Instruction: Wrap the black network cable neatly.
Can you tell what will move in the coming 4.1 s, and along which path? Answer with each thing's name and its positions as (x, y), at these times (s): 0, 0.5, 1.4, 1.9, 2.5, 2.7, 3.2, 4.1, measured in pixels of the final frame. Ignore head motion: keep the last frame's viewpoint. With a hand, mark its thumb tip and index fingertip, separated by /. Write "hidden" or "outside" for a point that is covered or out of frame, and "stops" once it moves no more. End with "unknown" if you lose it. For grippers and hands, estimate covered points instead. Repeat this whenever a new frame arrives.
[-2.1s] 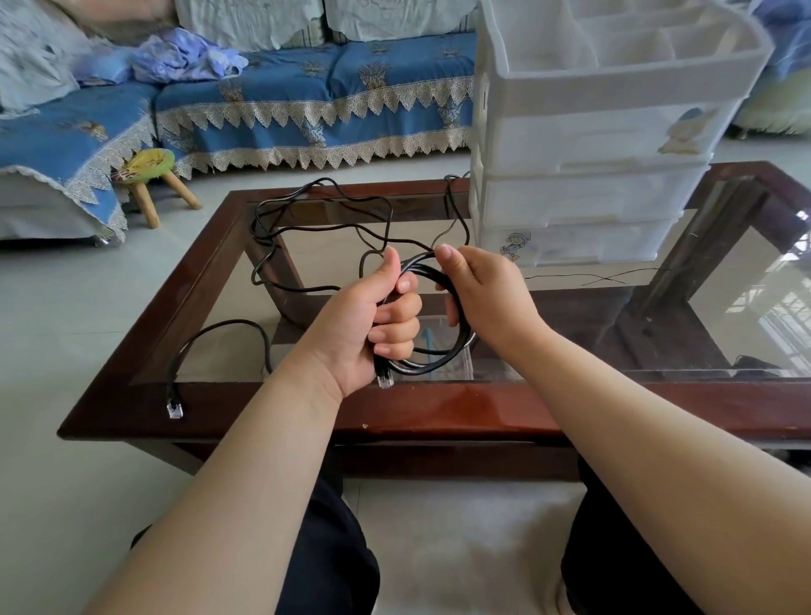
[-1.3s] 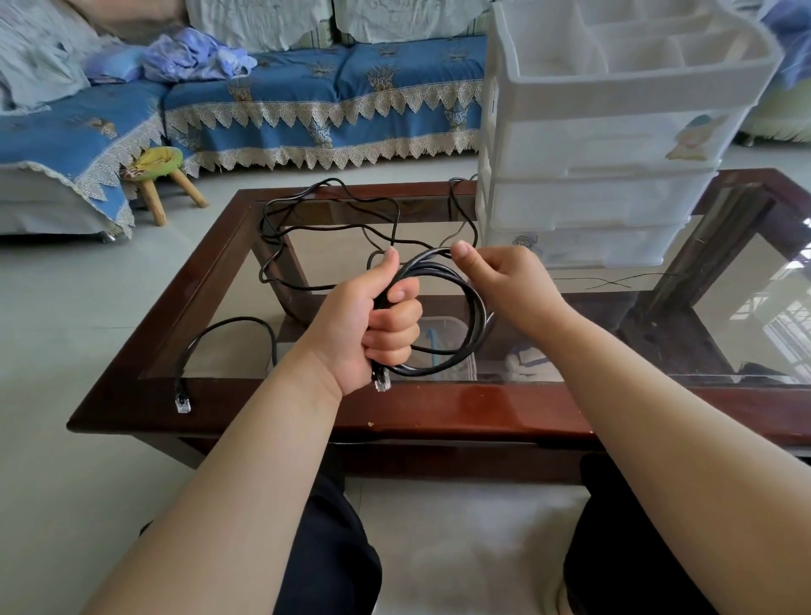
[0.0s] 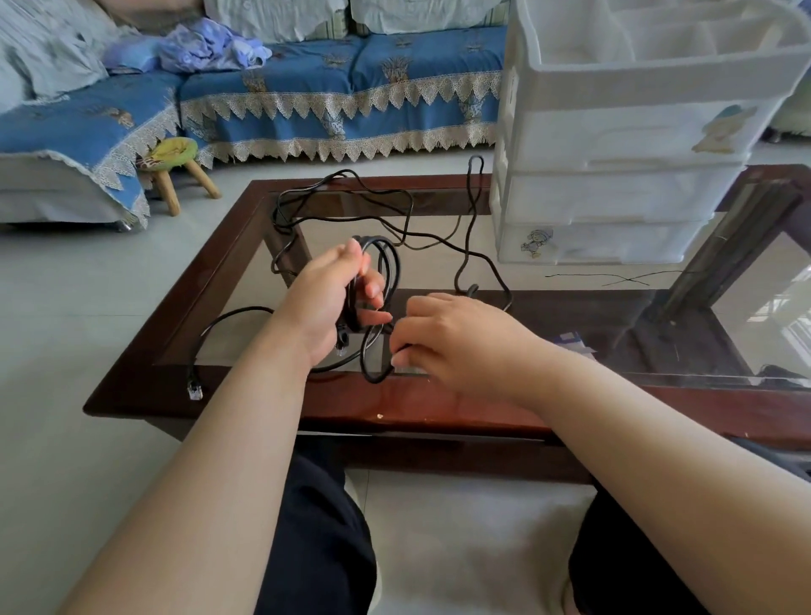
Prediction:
black network cable: (380, 285) (421, 336) (433, 334) (420, 308) (354, 259) (320, 250) (331, 272) (419, 276)
left hand: (357, 240)/(367, 272) (405, 272)/(405, 295) (414, 257)/(414, 307) (378, 244)/(374, 285) (300, 251)/(288, 263) (272, 262)/(254, 270) (280, 282)/(280, 278) (372, 246)/(391, 281)
right hand: (391, 351)/(392, 346) (404, 281)/(433, 267) (420, 257)/(448, 298) (461, 248)/(481, 298) (469, 253)/(479, 245) (478, 264)/(462, 236) (438, 294)/(410, 254) (406, 346)/(396, 344)

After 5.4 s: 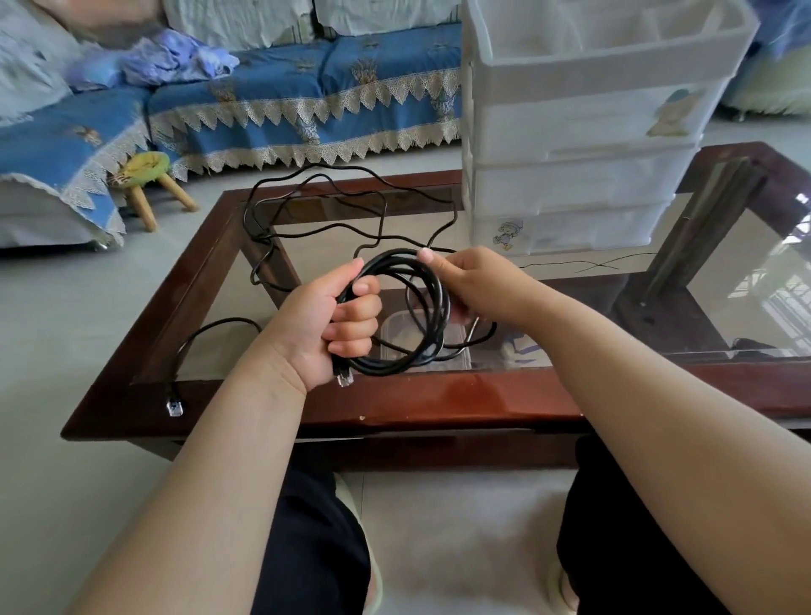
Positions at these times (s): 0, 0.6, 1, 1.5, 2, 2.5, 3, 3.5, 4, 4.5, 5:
black network cable: (405, 312) (347, 276) (368, 292) (348, 279) (335, 265) (291, 268) (368, 340) (408, 341) (386, 303) (417, 307) (418, 328)
left hand: (361, 262)/(356, 291) (293, 243)/(291, 270) (315, 251)/(319, 282) (294, 266)/(302, 274) (269, 265)/(284, 268) (235, 287)/(237, 278) (376, 274)/(382, 310) (388, 275)/(380, 310) (312, 224)/(342, 290) (383, 230)/(392, 295) (381, 243)/(381, 313)
right hand: (415, 250)/(450, 301) (475, 214)/(486, 230) (432, 291)/(447, 290) (437, 309)/(437, 308) (417, 336)/(408, 318) (427, 303)/(421, 300) (372, 305)/(374, 309) (367, 260)/(406, 274) (395, 291)/(412, 309) (425, 266)/(449, 302) (450, 260)/(485, 310)

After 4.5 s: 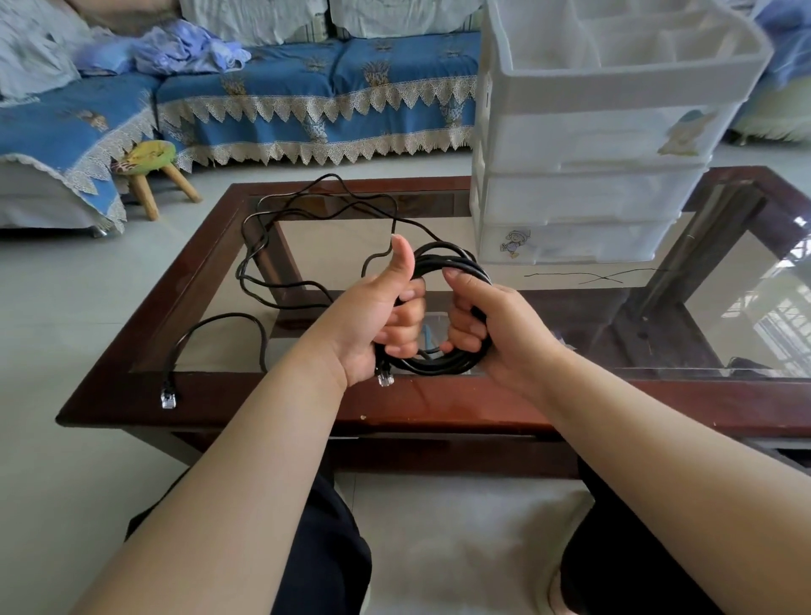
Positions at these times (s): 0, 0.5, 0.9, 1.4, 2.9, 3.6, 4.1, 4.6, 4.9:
black network cable: (431, 311) (431, 331) (388, 267) (321, 275) (403, 353) (407, 322) (419, 319) (435, 315) (432, 313)
left hand: (404, 233)/(407, 297) (401, 245)/(395, 314) (316, 219)/(321, 265) (232, 259)/(264, 282) (409, 265)/(399, 322) (365, 242)/(367, 301) (389, 243)/(379, 298) (402, 241)/(412, 299) (408, 246)/(400, 294)
right hand: (440, 271)/(462, 307) (466, 266)/(498, 317) (477, 242)/(486, 287) (450, 303)/(441, 297) (388, 313)/(416, 276) (431, 259)/(415, 305) (423, 293)/(443, 315) (449, 251)/(473, 305) (440, 249)/(474, 296)

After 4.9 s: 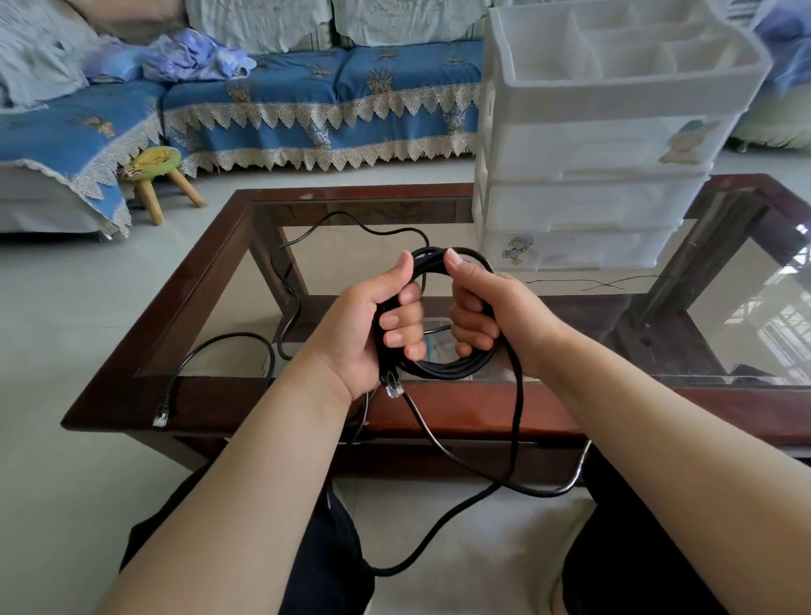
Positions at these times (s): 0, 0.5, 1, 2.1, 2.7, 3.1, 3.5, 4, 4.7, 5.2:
black network cable: (436, 320) (433, 325) (397, 306) (391, 317) (431, 371) (447, 369) (435, 366) (457, 354) (377, 275) (325, 274)
left hand: (412, 253)/(404, 301) (412, 262)/(392, 305) (342, 245)/(336, 288) (385, 247)/(385, 299) (433, 283)/(416, 334) (426, 263)/(432, 339) (453, 337)/(435, 352) (446, 300)/(438, 342) (317, 250)/(325, 266) (256, 253)/(273, 273)
right hand: (444, 257)/(477, 303) (454, 257)/(451, 318) (464, 285)/(481, 326) (396, 346)/(394, 342) (400, 324)/(422, 297) (412, 310)/(442, 304) (431, 321)/(468, 321) (481, 283)/(499, 318) (471, 302)/(462, 313) (493, 317)/(480, 307)

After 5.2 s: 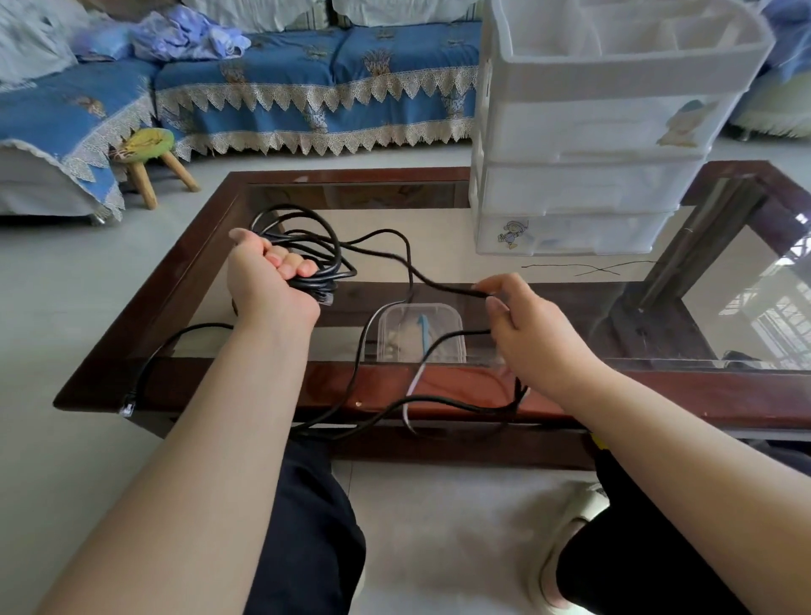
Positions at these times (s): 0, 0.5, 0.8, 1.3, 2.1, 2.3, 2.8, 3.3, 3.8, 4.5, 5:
black network cable: (317, 254) (365, 270) (406, 316) (424, 335) (439, 344) (436, 340) (409, 301) (447, 303) (455, 293) (434, 317) (452, 327)
left hand: (248, 232)/(264, 251) (318, 211)/(338, 249) (402, 242)/(396, 279) (417, 249)/(419, 296) (442, 288)/(425, 324) (427, 270)/(418, 318) (356, 224)/(376, 278) (436, 251)/(405, 292) (434, 227)/(439, 277) (400, 231)/(397, 293) (431, 252)/(420, 306)
right hand: (486, 298)/(474, 288) (415, 321)/(417, 321) (416, 286)/(413, 290) (408, 259)/(435, 268) (415, 255)/(461, 274) (412, 254)/(457, 276) (417, 288)/(409, 298) (454, 256)/(474, 274) (468, 258)/(503, 279) (470, 239)/(438, 262) (494, 236)/(480, 275)

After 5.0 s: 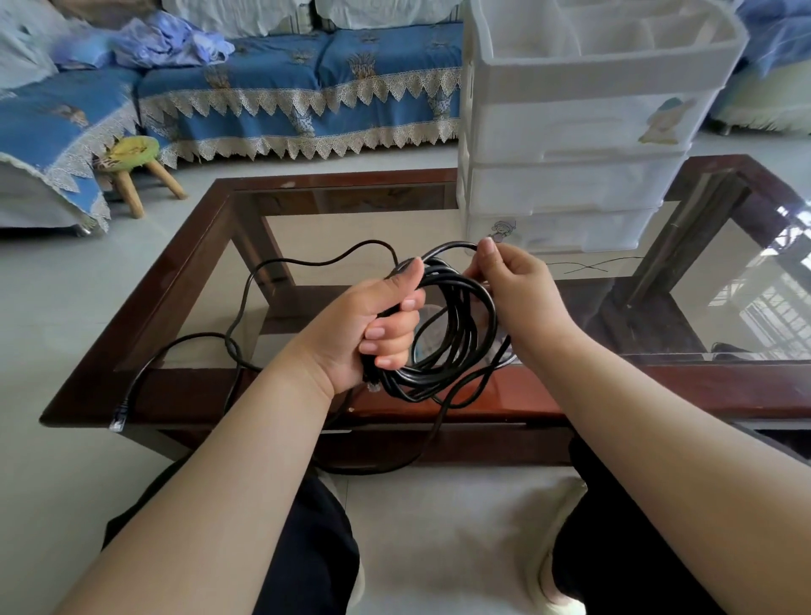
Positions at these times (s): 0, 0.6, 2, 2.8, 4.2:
black network cable: (441, 330) (350, 274) (380, 317) (439, 355) (399, 279)
left hand: (417, 256)/(407, 310) (262, 222)/(293, 260) (387, 232)/(394, 289) (451, 304)/(415, 328) (357, 223)/(339, 261)
right hand: (480, 238)/(468, 277) (422, 312)/(434, 347) (377, 319)/(393, 319) (428, 280)/(471, 297) (451, 262)/(448, 264)

